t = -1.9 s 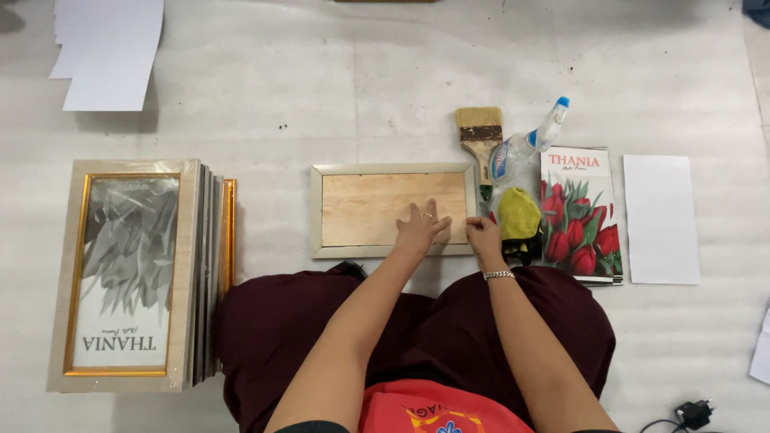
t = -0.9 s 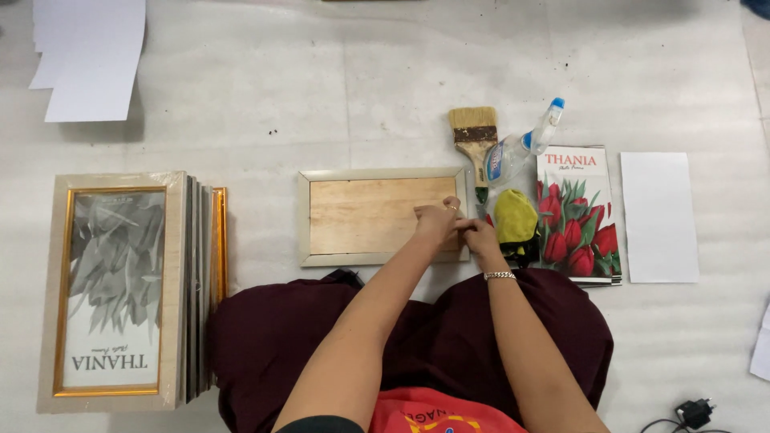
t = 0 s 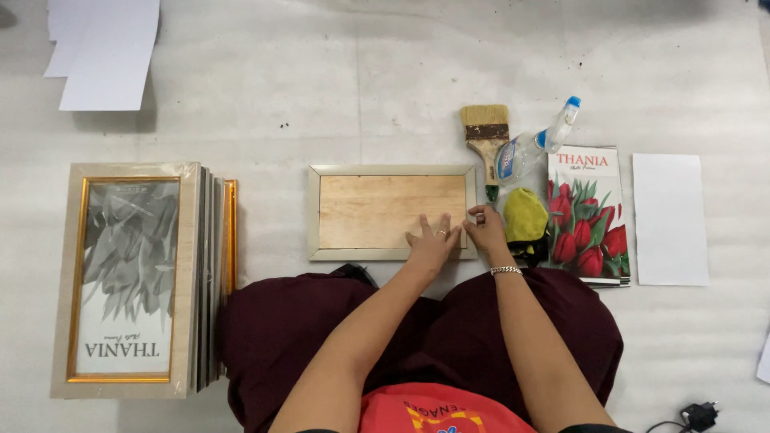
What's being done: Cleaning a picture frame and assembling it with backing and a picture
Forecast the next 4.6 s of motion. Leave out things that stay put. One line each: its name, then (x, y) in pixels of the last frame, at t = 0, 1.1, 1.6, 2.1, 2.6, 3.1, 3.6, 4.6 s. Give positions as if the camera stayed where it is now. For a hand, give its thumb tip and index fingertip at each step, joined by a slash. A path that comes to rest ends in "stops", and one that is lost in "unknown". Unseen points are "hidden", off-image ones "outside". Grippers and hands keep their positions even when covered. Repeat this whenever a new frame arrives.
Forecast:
left hand: (441, 245)/(459, 229) (462, 231)/(477, 226) (460, 234)/(473, 227) (459, 237)/(470, 228) (457, 235)/(467, 228) (416, 239)/(438, 206) (419, 221)/(429, 185) (423, 227)/(431, 213)
right hand: (464, 222)/(471, 213) (471, 216)/(472, 211) (470, 222)/(475, 216) (472, 220)/(475, 217) (466, 216)/(471, 217) (455, 216)/(462, 193) (454, 222)/(465, 194) (476, 216)/(475, 211)

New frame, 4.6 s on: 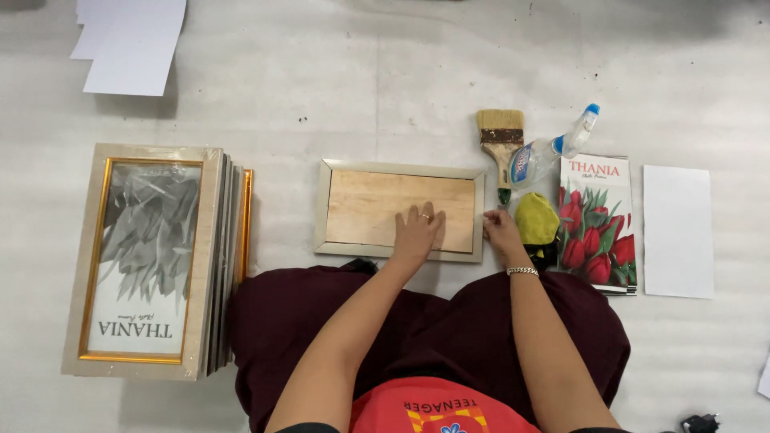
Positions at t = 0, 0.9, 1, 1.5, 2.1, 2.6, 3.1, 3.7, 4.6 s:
left hand: (433, 229)/(442, 214) (432, 272)/(438, 240) (432, 273)/(437, 240) (433, 280)/(441, 255) (434, 280)/(441, 256) (437, 267)/(447, 247) (429, 254)/(440, 245) (398, 239)/(396, 199) (384, 230)/(369, 198)
right hand: (485, 220)/(485, 215) (463, 240)/(479, 234) (463, 240)/(478, 235) (452, 252)/(456, 242) (453, 242)/(460, 235) (448, 244)/(444, 223) (448, 236)/(443, 225) (432, 243)/(425, 211) (464, 200)/(467, 185)

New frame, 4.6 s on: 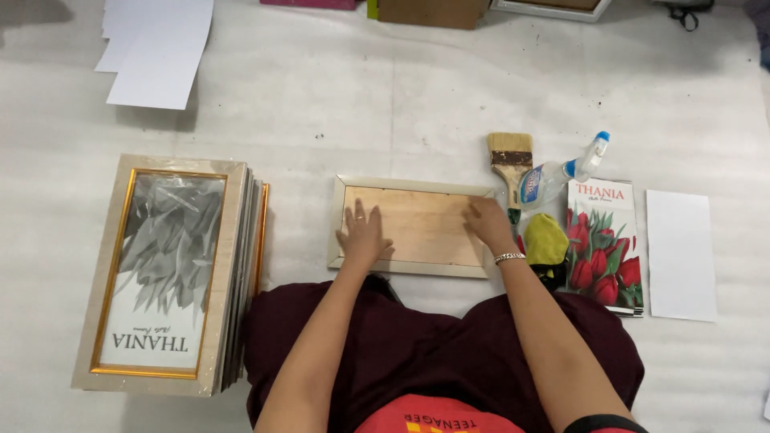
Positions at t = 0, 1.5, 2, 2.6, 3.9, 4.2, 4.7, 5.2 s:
wide paintbrush with green-tipped wooden handle: (511, 168) (515, 239) (509, 156) (433, 258) (438, 187) (520, 193) (505, 173) (463, 206)
left hand: (390, 241)/(375, 209) (375, 272)/(341, 226) (377, 273)/(344, 227) (320, 228)/(301, 221) (290, 224)/(297, 229) (292, 225)/(297, 231) stops
right hand: (466, 214)/(469, 200) (510, 231)/(523, 236) (513, 178)/(514, 162) (431, 259)/(430, 246) (437, 182)/(443, 179) (519, 201)/(522, 191) (509, 183)/(509, 172) (469, 203)/(468, 192)

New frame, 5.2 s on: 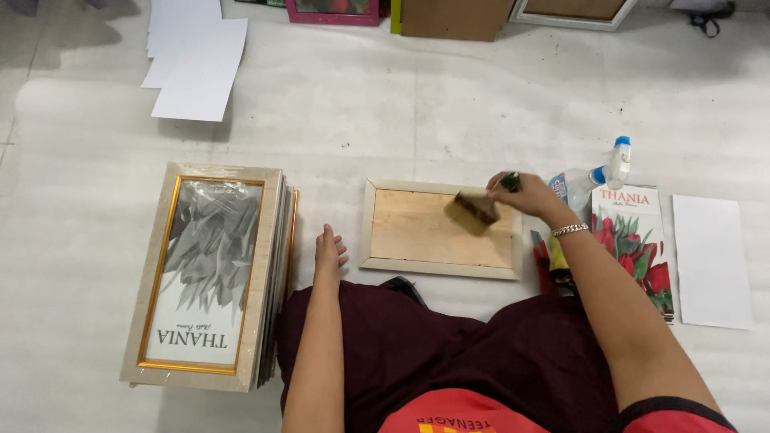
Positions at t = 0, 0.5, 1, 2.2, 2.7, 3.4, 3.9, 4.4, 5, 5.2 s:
wide paintbrush with green-tipped wooden handle: (485, 202) (432, 230) (397, 256) (387, 193) (540, 200) (460, 222) (432, 229) (476, 250) (521, 160) (520, 144)
right hand: (491, 199)/(490, 188) (438, 227)/(434, 217) (400, 250)/(402, 244) (392, 188)/(398, 188) (533, 197)/(543, 193) (472, 220)/(476, 216) (438, 229)/(444, 222) (488, 247)/(493, 239) (515, 190)/(509, 175) (520, 187)/(512, 169)

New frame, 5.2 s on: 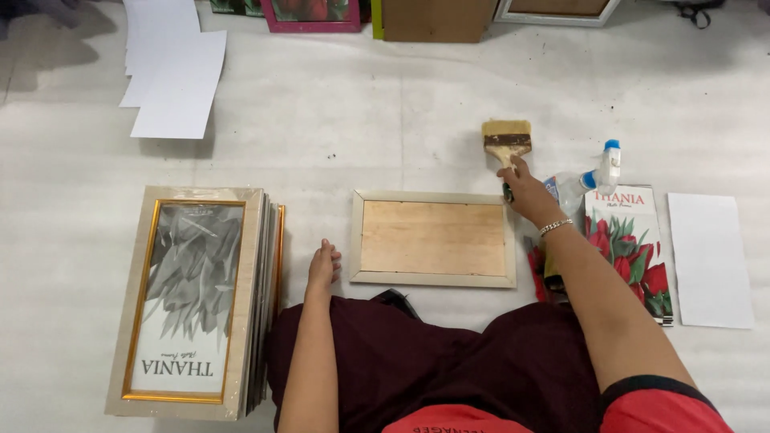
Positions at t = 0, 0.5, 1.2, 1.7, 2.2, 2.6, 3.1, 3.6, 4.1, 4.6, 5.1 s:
beige picture frame with gold trim, wooden backing and red tulip picture: (433, 238) (433, 238) (435, 236) (451, 228) (438, 246) (430, 239) stops
wide paintbrush with green-tipped wooden handle: (508, 150) (511, 164) (511, 172) stops
left hand: (324, 240)/(333, 248) (325, 240)/(334, 249) (356, 241)/(343, 228) (338, 240)/(336, 220) (346, 258)/(343, 242) (350, 254)/(342, 234) (355, 254)/(348, 240) (352, 250)/(340, 241) (351, 255)/(334, 238) (347, 250)/(341, 238) (334, 244)/(307, 238)
right hand: (511, 192)/(502, 174) (517, 204)/(510, 192) (515, 225)/(523, 213) (574, 221)/(555, 215) (530, 252)/(528, 248) (514, 251)/(516, 244) (505, 257)/(510, 247) (516, 255)/(515, 247) (508, 259)/(510, 254) (502, 261)/(507, 253) (516, 251)/(517, 244)

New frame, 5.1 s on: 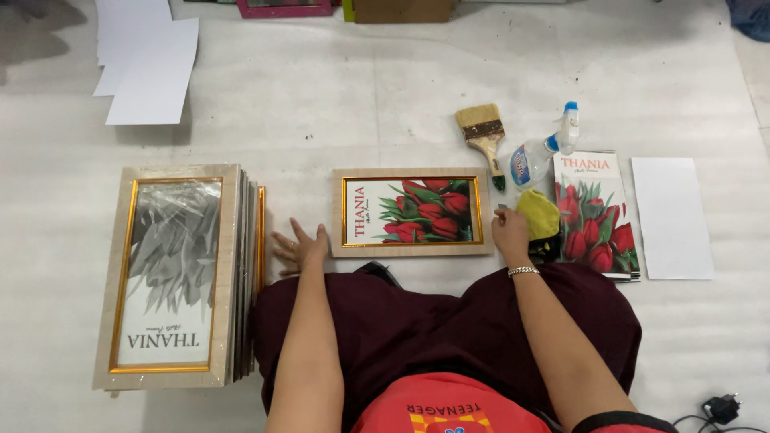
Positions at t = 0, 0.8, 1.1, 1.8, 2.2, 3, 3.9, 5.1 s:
wide paintbrush with green-tipped wooden handle: (485, 140) (495, 127) (503, 190) (485, 224) (481, 161) (487, 200) (354, 211) (483, 185)
right hand: (497, 221)/(498, 215) (506, 157)/(506, 145) (512, 176)/(525, 171) (472, 231)/(477, 224) (471, 169)/(471, 152) (493, 210)/(493, 198) (355, 222)/(355, 211) (496, 188)/(483, 182)

